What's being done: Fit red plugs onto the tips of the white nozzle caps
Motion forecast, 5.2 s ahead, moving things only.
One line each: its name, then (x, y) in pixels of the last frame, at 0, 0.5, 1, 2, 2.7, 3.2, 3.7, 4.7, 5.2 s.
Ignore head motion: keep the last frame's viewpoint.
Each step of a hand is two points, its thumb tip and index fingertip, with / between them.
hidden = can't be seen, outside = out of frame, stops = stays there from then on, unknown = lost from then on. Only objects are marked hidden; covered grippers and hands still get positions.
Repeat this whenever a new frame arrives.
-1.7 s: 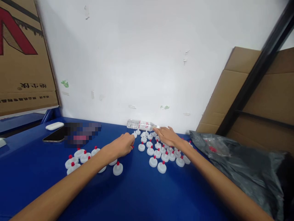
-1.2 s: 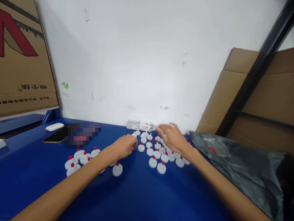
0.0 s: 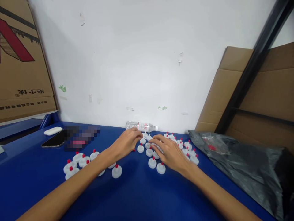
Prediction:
left hand: (141, 137)/(144, 140) (149, 138)/(150, 140) (151, 139)/(149, 139) (147, 143)/(147, 149) (144, 132)/(145, 133) (119, 137)/(118, 138) (123, 147)/(124, 148) (122, 145)/(124, 147) (121, 145)/(124, 145)
right hand: (153, 146)/(149, 143) (151, 150)/(153, 151) (152, 148)/(153, 148) (158, 151)/(151, 153) (156, 146)/(153, 139) (156, 146)/(149, 143) (156, 142)/(151, 141) (141, 139)/(145, 146) (142, 138)/(142, 140)

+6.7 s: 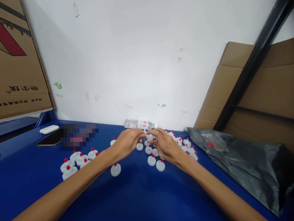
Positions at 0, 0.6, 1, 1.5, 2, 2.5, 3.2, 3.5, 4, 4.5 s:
white nozzle cap: (149, 138) (148, 136) (129, 142) hidden hidden hidden hidden hidden hidden hidden
white nozzle cap: hidden hidden hidden hidden (141, 133) (146, 124) (156, 132) (151, 134) stops
small red plug: hidden hidden hidden hidden hidden (131, 147) (130, 147) (135, 136) (139, 135) (145, 133)
left hand: (144, 135)/(143, 141) (145, 132)/(145, 139) (132, 136)/(126, 141) (130, 142)/(130, 144) (129, 147)/(130, 149) (127, 148)/(129, 150) (126, 147)/(129, 149) (134, 138)/(136, 139) (142, 133)/(147, 134) (146, 130)/(146, 131)
right hand: (157, 141)/(145, 133) (149, 141)/(144, 130) (153, 135)/(151, 139) (142, 132)/(140, 129) (142, 135)/(141, 133) (146, 126)/(146, 122) (155, 132)/(153, 129) (150, 137)/(149, 132) (148, 140)/(148, 133) (149, 137)/(150, 132)

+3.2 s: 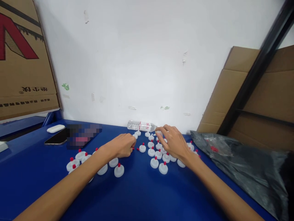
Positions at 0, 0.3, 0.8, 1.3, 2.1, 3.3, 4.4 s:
white nozzle cap: (159, 134) (154, 136) (152, 137) (153, 135) (149, 141) hidden hidden
small red plug: (133, 149) (138, 137) (142, 136) (148, 135) hidden hidden hidden
left hand: (129, 148)/(131, 150) (137, 139)/(139, 141) (146, 135)/(151, 136) (149, 132)/(150, 133) (146, 137)/(146, 145) (137, 149)/(140, 148) (143, 137)/(145, 137)
right hand: (158, 134)/(156, 131) (153, 139)/(152, 134) (152, 142)/(151, 135) (152, 139)/(153, 134) (150, 147)/(148, 138) (153, 140)/(149, 136) (157, 141)/(157, 142)

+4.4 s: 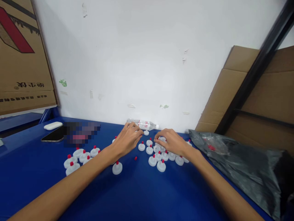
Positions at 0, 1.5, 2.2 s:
white nozzle cap: (162, 139) (151, 136) (151, 135)
left hand: (141, 135)/(144, 135) (146, 137)/(147, 136) (147, 134)/(146, 141)
right hand: (155, 140)/(155, 140) (154, 137)/(148, 132) (151, 140)/(146, 130)

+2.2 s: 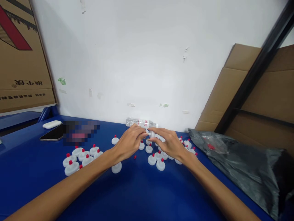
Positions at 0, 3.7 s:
clear plastic bag of red plugs: (214, 144) (209, 138)
left hand: (147, 133)/(145, 140) (135, 127)/(136, 128)
right hand: (151, 139)/(146, 129) (217, 137)/(213, 135)

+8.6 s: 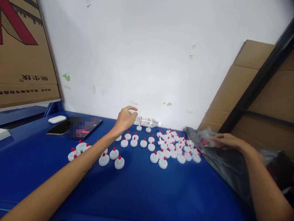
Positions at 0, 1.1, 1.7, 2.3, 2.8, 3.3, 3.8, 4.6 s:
clear plastic bag of red plugs: (208, 138) (203, 119) (166, 116) (157, 123) (158, 124) (160, 130) (159, 128) (150, 119)
left hand: (136, 115)/(138, 112) (138, 119)/(141, 121) (135, 125)/(136, 123) (154, 126)/(157, 127) (154, 126)/(157, 129) (156, 132)/(157, 136) (155, 130)/(154, 136) (146, 121)/(147, 124)
right hand: (209, 136)/(213, 140) (211, 122)/(212, 121) (175, 121)/(172, 117) (170, 127)/(158, 128) (168, 124)/(158, 125) (157, 137)/(153, 131) (158, 132)/(156, 133) (155, 142)/(154, 141)

